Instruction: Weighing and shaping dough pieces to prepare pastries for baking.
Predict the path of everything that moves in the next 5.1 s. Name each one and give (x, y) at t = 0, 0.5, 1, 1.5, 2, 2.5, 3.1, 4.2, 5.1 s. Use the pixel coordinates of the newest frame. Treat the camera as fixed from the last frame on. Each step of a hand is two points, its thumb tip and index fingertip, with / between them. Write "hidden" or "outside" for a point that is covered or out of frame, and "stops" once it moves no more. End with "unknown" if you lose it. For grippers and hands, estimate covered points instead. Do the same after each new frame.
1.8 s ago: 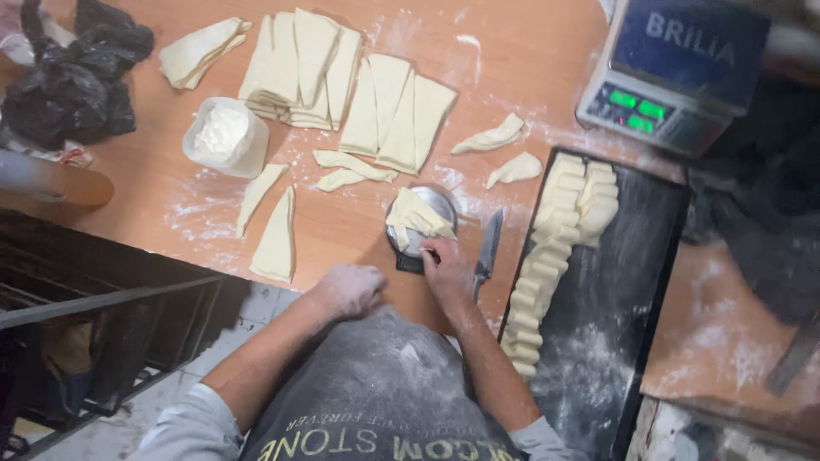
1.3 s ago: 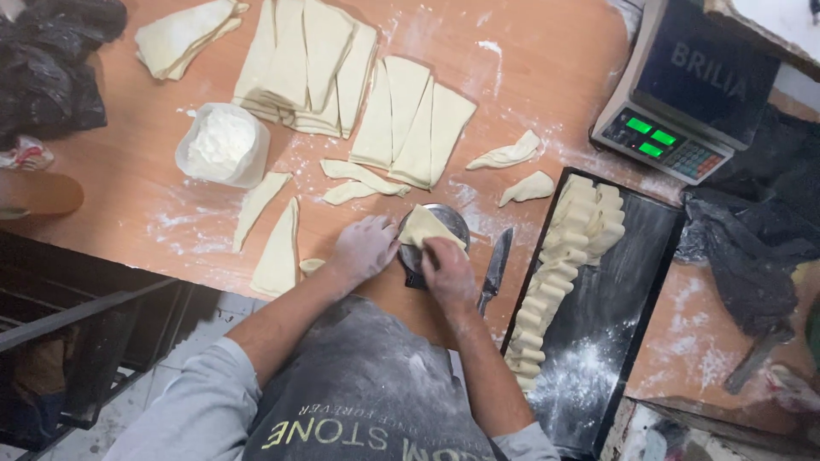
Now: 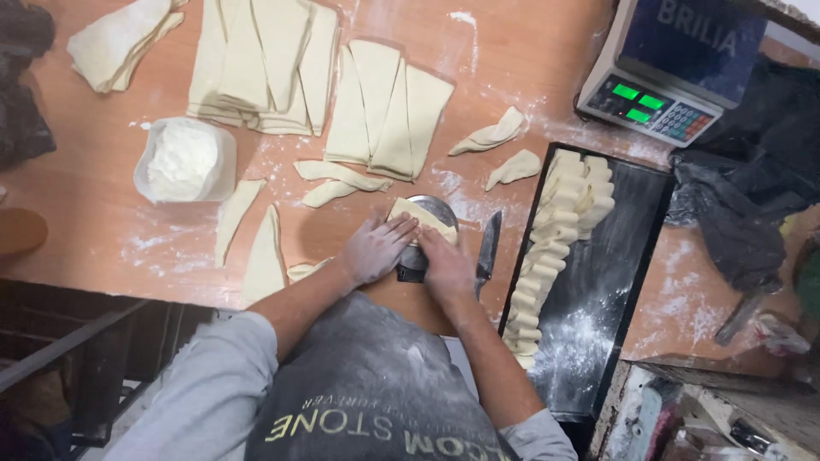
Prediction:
dough triangle: (422, 218) (432, 229) (482, 242) (606, 245) (616, 226) (601, 241) stops
dough triangle: (264, 265) (264, 265) (264, 265) (264, 265) (264, 265) (264, 265) (263, 249) (409, 253) (413, 228)
small dough scrap: (305, 270) (305, 270) (305, 270) (305, 270) (305, 270) (305, 270) (305, 270) (305, 270) (322, 258)
left hand: (400, 252)/(415, 227) (395, 218)/(405, 195) (477, 257)/(475, 236) (585, 232)/(604, 208) (554, 228)/(559, 206) (318, 313)/(310, 299) (228, 328)/(229, 314) (386, 202)/(369, 195) (320, 266)/(313, 256)
right hand: (439, 257)/(422, 230) (450, 248)/(464, 236) (483, 253)/(483, 245) (590, 256)/(597, 253) (583, 229)/(605, 216) (526, 210)/(530, 203) (260, 258)/(268, 248) (465, 295)/(468, 303) (430, 298)/(434, 288)

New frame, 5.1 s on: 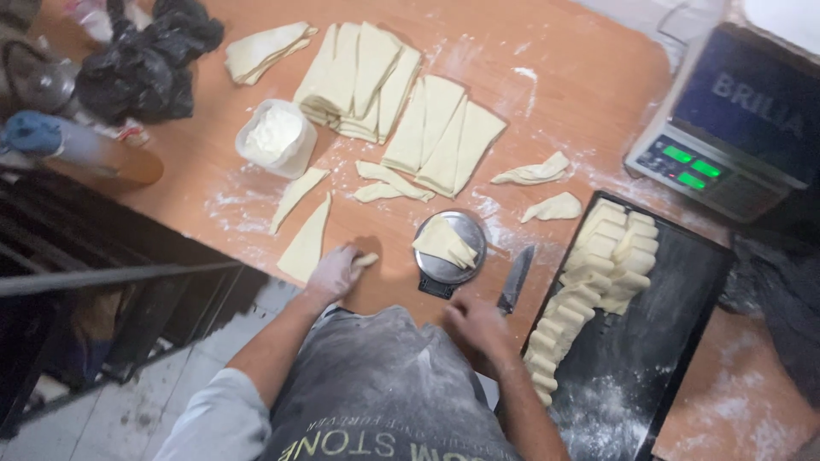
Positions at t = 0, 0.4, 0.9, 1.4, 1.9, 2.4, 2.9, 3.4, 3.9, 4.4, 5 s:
dough triangle: (445, 242) (445, 242) (445, 242) (445, 242) (445, 242) (445, 242) (445, 242) (445, 242) (445, 242) (445, 242) (444, 258)
small dough scrap: (365, 260) (393, 310) (387, 305) (359, 311) (360, 312) (386, 327) (406, 318) (440, 247) hidden hidden hidden
left hand: (361, 262)/(358, 254) (383, 316)/(388, 309) (372, 305)/(373, 307) (342, 327)/(365, 316) (346, 321)/(355, 301) (377, 325)/(378, 323) (400, 327)/(401, 315) (432, 252)/(434, 248) (387, 292)/(382, 280) (370, 317)/(368, 305) (430, 263)/(446, 251)
right hand: (448, 308)/(454, 304) (383, 320)/(392, 311) (388, 314)/(396, 294) (432, 281)/(437, 270) (369, 330)/(379, 311) (376, 337)/(383, 321) (464, 299)/(468, 285) (451, 277)/(454, 256) (470, 375)/(474, 365) (468, 344)/(468, 332) (453, 271)/(463, 255)

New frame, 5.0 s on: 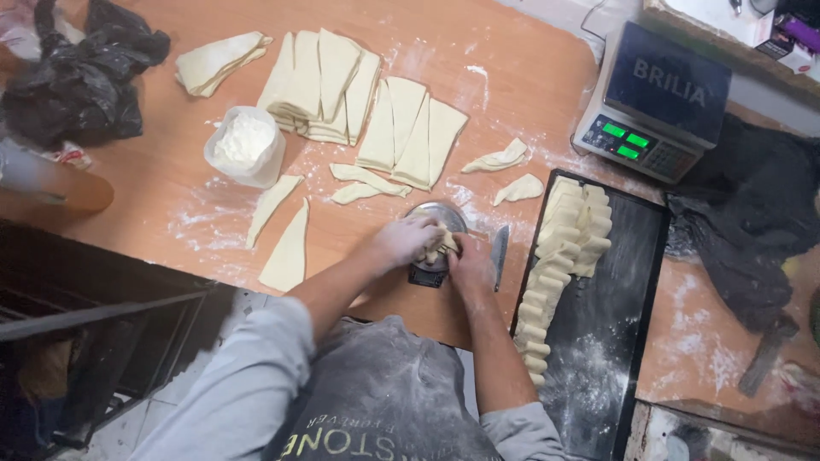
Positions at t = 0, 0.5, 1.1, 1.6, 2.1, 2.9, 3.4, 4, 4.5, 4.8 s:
dough triangle: (439, 241) (447, 242) (432, 223) (423, 227) (431, 237) (436, 245) (511, 270) (570, 257) (586, 268) (586, 268)
dough triangle: (287, 254) (287, 254) (287, 254) (287, 254) (287, 254) (287, 254) (287, 254) (287, 254) (287, 254) (314, 241)
left hand: (427, 247)/(442, 233) (420, 229)/(422, 222) (422, 241)/(429, 232) (418, 250)/(427, 238) (421, 266)/(430, 243) (411, 223)/(408, 217) (522, 237)/(518, 244) (575, 247)/(581, 236) (367, 280)/(359, 266) (307, 266)/(285, 252)
right hand: (449, 251)/(456, 236) (431, 268)/(442, 256) (437, 238)/(440, 231) (436, 242)/(437, 226) (449, 266)/(442, 246) (469, 263)/(476, 259) (518, 269)/(524, 261) (576, 277)/(596, 274) (534, 248)/(540, 239) (379, 260)/(380, 241)

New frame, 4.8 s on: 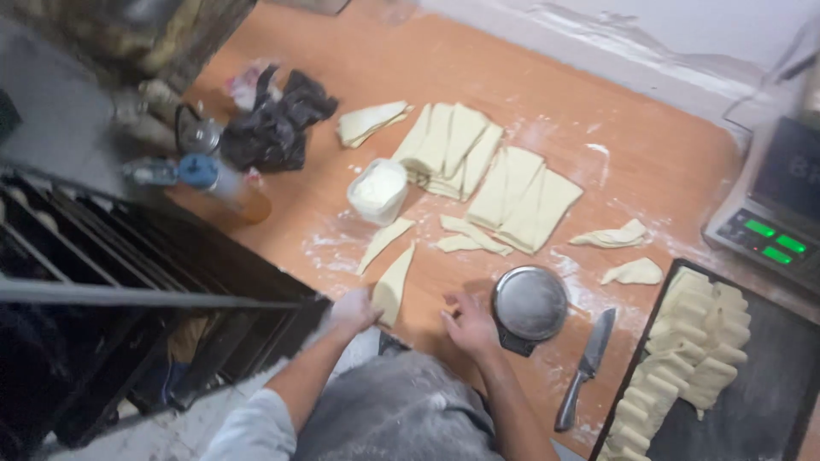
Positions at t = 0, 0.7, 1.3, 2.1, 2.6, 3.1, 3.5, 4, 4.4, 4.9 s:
dough triangle: (391, 289) (406, 314) (497, 304) (485, 290) stops
long dough strip: (383, 241) (383, 241) (383, 241) (363, 242) (406, 324) (373, 275) (373, 250) (377, 266) stops
short dough offcut: hidden hidden hidden hidden hidden hidden hidden (466, 316) (491, 345) (442, 301)
left hand: (381, 310)/(366, 294) (425, 292)/(412, 293) (479, 265)/(465, 260) (353, 258)/(349, 240) (387, 315)/(393, 303) (373, 274)/(365, 267) (375, 249)/(365, 260) (460, 322)/(449, 312) (483, 346)/(488, 342) (431, 307)/(438, 295)
right hand: (442, 316)/(447, 299) (406, 319)/(399, 326) (544, 357)/(547, 365) (477, 375)/(486, 377) (397, 338)/(414, 326) (399, 336)/(411, 312) (437, 346)/(444, 331) (469, 344)/(493, 310) (491, 348)/(491, 333) (524, 315)/(521, 310)

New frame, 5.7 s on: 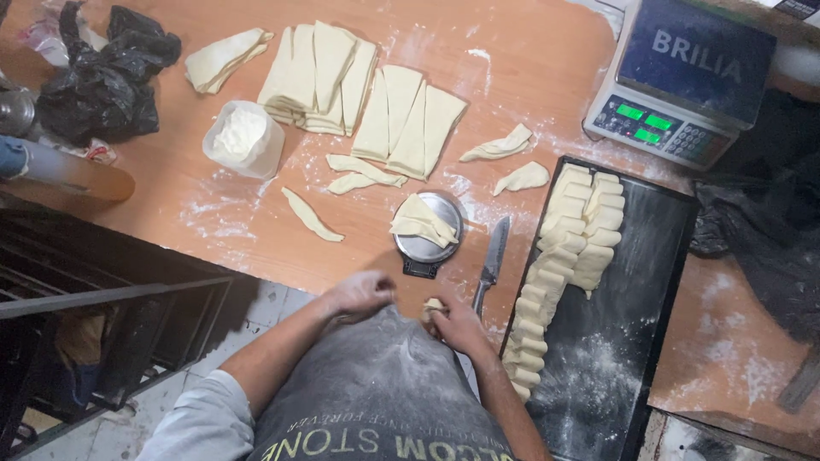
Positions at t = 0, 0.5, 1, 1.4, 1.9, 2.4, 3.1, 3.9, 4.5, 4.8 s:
short dough offcut: (398, 285) (408, 306) (369, 270) (335, 238) (318, 270) (357, 268) (385, 300) (395, 303) (353, 258) (353, 258)
left hand: (394, 295)/(391, 287) (411, 309)/(403, 313) (376, 249)/(378, 233) (412, 252)/(416, 245) (324, 285)/(317, 281) (359, 274)/(356, 273) (378, 297)/(376, 296) (396, 301)/(394, 298) (405, 243)/(408, 230) (421, 265)/(424, 223)
right hand: (433, 312)/(432, 301) (411, 317)/(414, 299) (424, 237)/(432, 220) (409, 248)/(416, 233) (353, 244)/(352, 231) (408, 260)/(415, 249) (382, 306)/(390, 289) (400, 306)/(401, 297) (441, 245)/(450, 227) (447, 252)/(456, 242)

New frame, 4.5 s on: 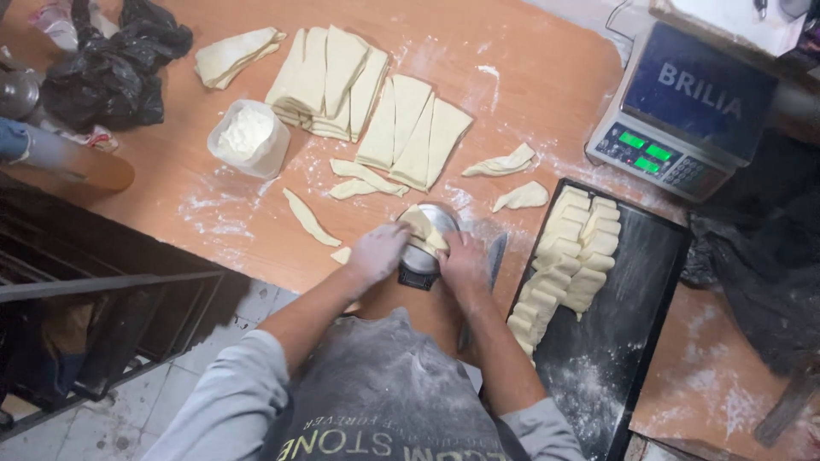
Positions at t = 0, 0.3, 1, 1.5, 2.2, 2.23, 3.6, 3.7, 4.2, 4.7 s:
dough triangle: (424, 230) (420, 233) (434, 250) (439, 246) (500, 275) (504, 281) (601, 302) (601, 302) hidden hidden
short dough offcut: (341, 255) (341, 255) (341, 255) (341, 255) (341, 255) (341, 255) (372, 258) (376, 265) (347, 243) (319, 223)
stack of dough triangles: (447, 136) (447, 136) (447, 136) (447, 136) (447, 136) (447, 136) (447, 136) (447, 136) (437, 133) (416, 130)
left hand: (403, 250)/(406, 236) (417, 273)/(423, 231) (406, 219)/(413, 205) (434, 260)/(437, 257) (500, 279)/(488, 281) (504, 278)/(496, 282) (362, 279)/(374, 258) (363, 276)/(376, 257) (333, 175)/(335, 162) (297, 249)/(311, 239)
right hand: (439, 253)/(448, 235) (444, 260)/(453, 251) (460, 297)/(470, 291) (470, 296)/(477, 290) (496, 292)/(496, 287) (498, 294)/(501, 289) (538, 239)/(546, 233) (483, 199)/(491, 189) (409, 154)/(433, 166) (416, 123)/(433, 130)

